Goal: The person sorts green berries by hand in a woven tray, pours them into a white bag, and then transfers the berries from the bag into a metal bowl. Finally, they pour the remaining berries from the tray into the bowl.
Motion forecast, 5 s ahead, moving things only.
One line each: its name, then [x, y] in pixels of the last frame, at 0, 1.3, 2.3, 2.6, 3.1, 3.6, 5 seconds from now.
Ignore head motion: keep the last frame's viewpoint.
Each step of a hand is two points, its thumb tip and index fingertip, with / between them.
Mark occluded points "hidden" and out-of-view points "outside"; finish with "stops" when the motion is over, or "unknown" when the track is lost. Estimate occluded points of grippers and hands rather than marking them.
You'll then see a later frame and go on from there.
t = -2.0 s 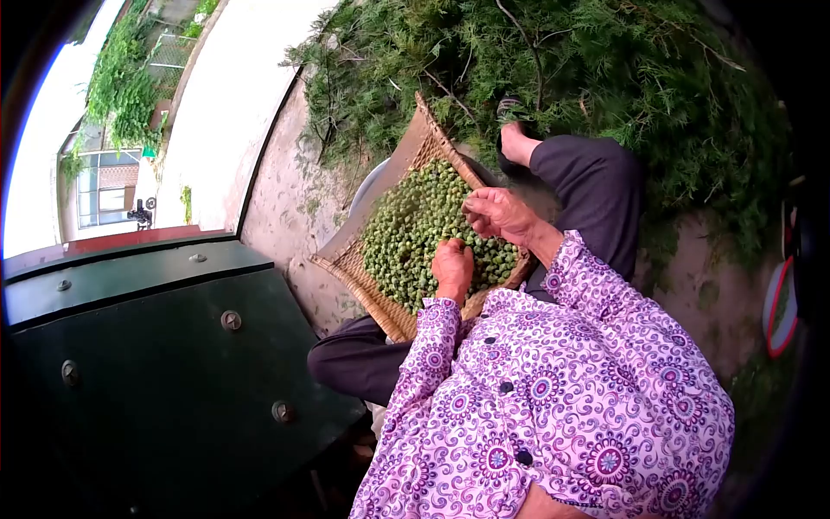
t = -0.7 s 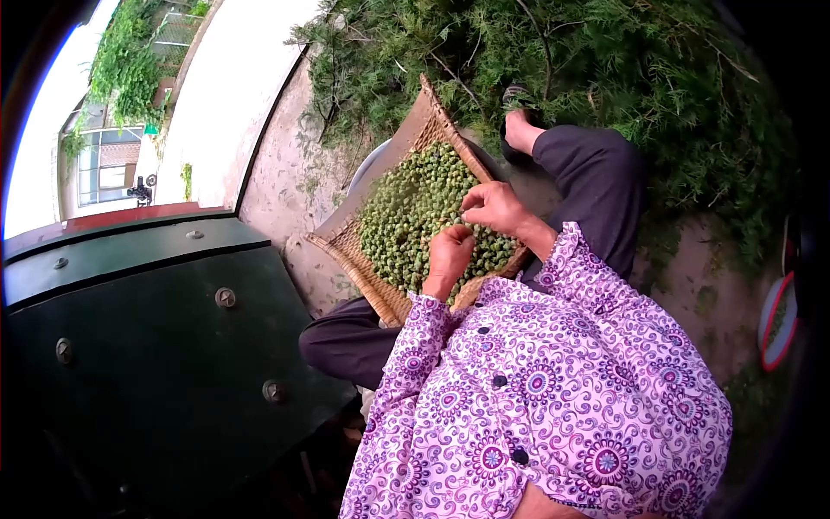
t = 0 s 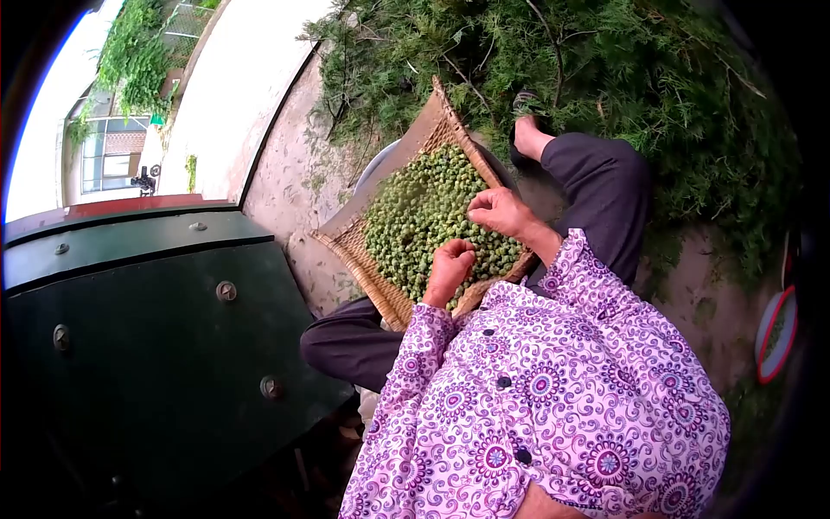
left hand: [473, 252]/[475, 250] [420, 247]/[416, 241] [433, 248]/[431, 247] [436, 268]/[431, 260] [396, 203]/[376, 187] [423, 199]/[408, 180] [262, 260]/[277, 238]
right hand: [470, 214]/[470, 213] [450, 247]/[452, 251] [442, 248]/[445, 251] [455, 158]/[452, 156] [464, 99]/[454, 67] [444, 113]/[432, 85] [414, 197]/[407, 176]

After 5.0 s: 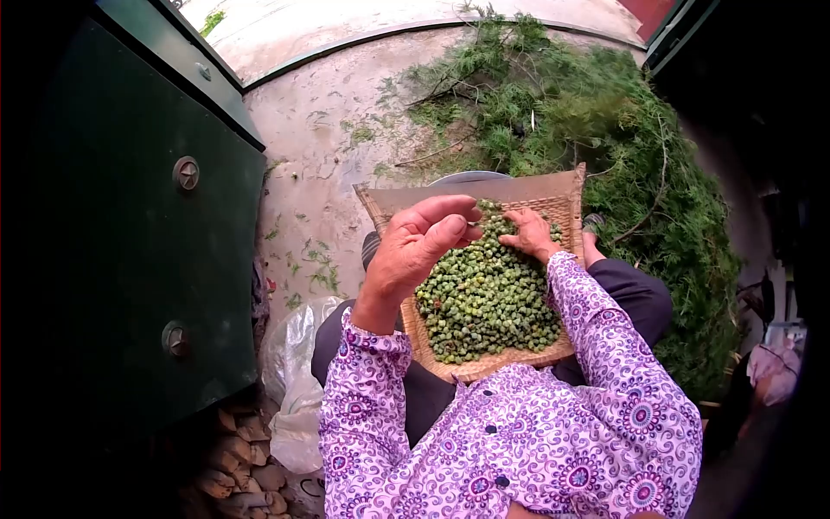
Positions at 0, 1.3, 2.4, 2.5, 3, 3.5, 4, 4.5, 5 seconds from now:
right hand: [503, 239]/[505, 216] [510, 220]/[518, 213] [516, 227]/[521, 221] [522, 234]/[526, 228] [525, 234]/[529, 231] [539, 244]/[544, 242] [492, 277]/[491, 266] [502, 271]/[501, 271] [596, 202]/[598, 192]

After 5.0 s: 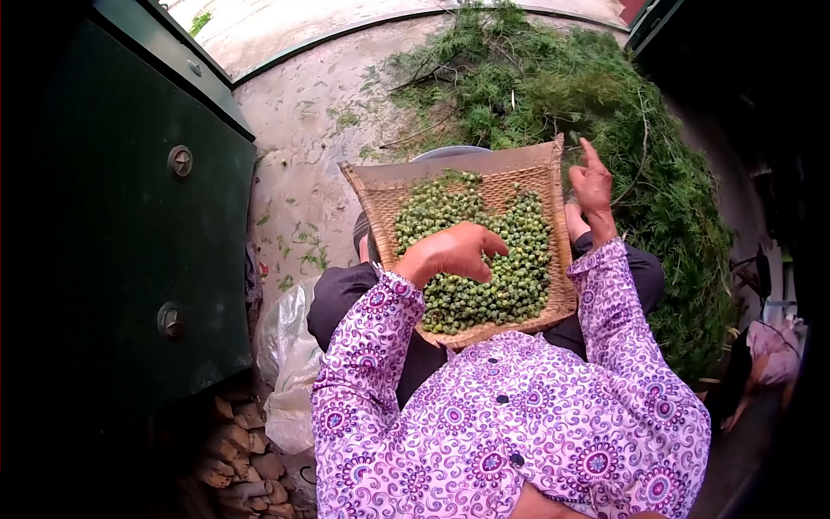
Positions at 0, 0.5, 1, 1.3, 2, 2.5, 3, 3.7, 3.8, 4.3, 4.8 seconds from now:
left hand: [487, 274]/[504, 249] [452, 161]/[456, 154] [414, 148]/[422, 142] [375, 134]/[383, 127] [391, 133]/[400, 129] [397, 131]/[406, 128] unknown
right hand: [572, 163]/[573, 154] [497, 203]/[498, 200] [513, 158]/[514, 157] [482, 170]/[483, 158] [451, 206]/[446, 190] [410, 234]/[411, 216] [471, 306]/[460, 284] [448, 238]/[451, 220] [452, 240]/[455, 226] [511, 306]/[501, 287] [472, 189]/[476, 168]

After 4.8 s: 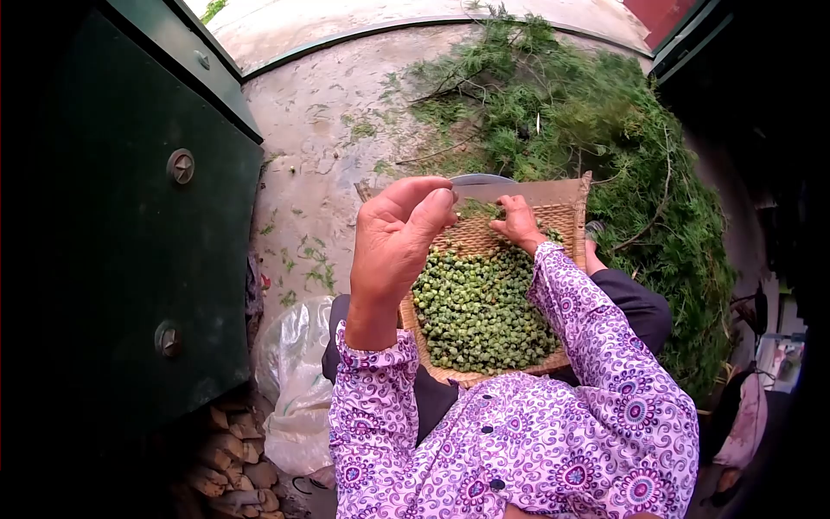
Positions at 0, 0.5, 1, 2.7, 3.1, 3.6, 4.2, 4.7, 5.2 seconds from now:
right hand: [493, 224]/[499, 201] [506, 209]/[508, 205] [504, 215]/[506, 210] [448, 224]/[448, 215] [441, 220]/[441, 214] [416, 245]/[413, 241] [433, 260]/[434, 259] [502, 241]/[501, 238] [565, 250]/[564, 245]

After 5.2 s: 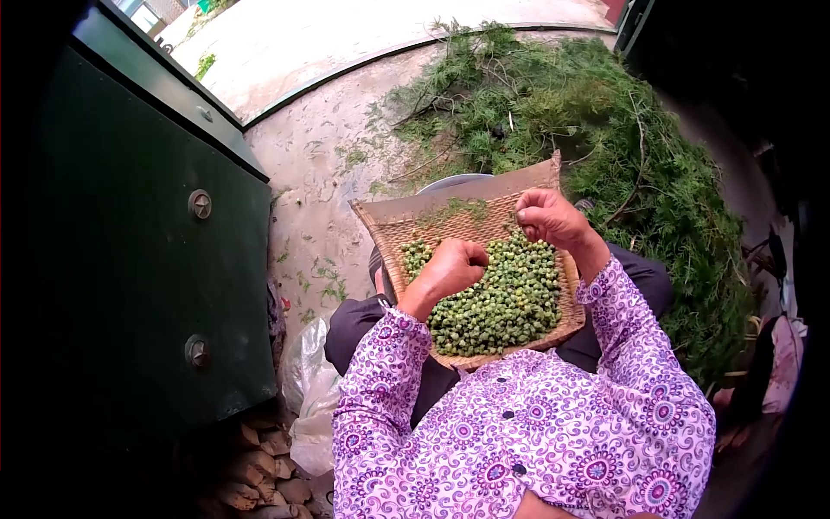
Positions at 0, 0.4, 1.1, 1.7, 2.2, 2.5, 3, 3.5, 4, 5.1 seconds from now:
woven tray of green berries: [473, 269] [479, 264] [494, 221] [503, 219] [517, 212] [517, 234] [516, 249] [516, 239] [480, 262] [477, 263]
left hand: [482, 272]/[487, 265] [426, 281]/[402, 266] [406, 273]/[400, 265] [421, 253]/[412, 250] [435, 245]/[427, 239] [435, 259]/[426, 256] [434, 276]/[424, 275] [432, 270]/[423, 267] [407, 300]/[396, 297] [402, 191]/[383, 175]
right hand: [520, 212]/[519, 209] [559, 233]/[577, 199] [601, 232]/[614, 220] [595, 242]/[607, 230] [605, 243]/[616, 232] [600, 250]/[611, 244] [600, 256]/[608, 249] [601, 252]/[610, 241] [558, 254]/[566, 245] [517, 236]/[517, 230]

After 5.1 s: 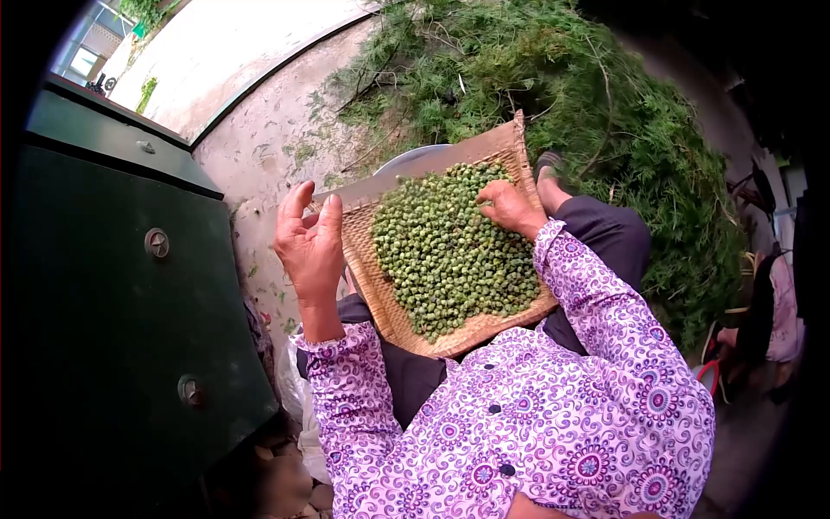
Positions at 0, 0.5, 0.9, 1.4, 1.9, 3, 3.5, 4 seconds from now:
left hand: [333, 197]/[311, 182] [334, 196]/[315, 184] [339, 194]/[321, 183] [357, 185]/[335, 173] [413, 206]/[395, 191] [452, 270]/[451, 254] [477, 259]/[469, 242] [452, 265]/[453, 256]
right hand: [484, 209]/[482, 203] [480, 222]/[482, 220] [492, 214]/[486, 211] [481, 226]/[482, 222] [517, 235]/[514, 234] [510, 236]/[513, 236] [489, 246]/[488, 249] [480, 273]/[475, 270]

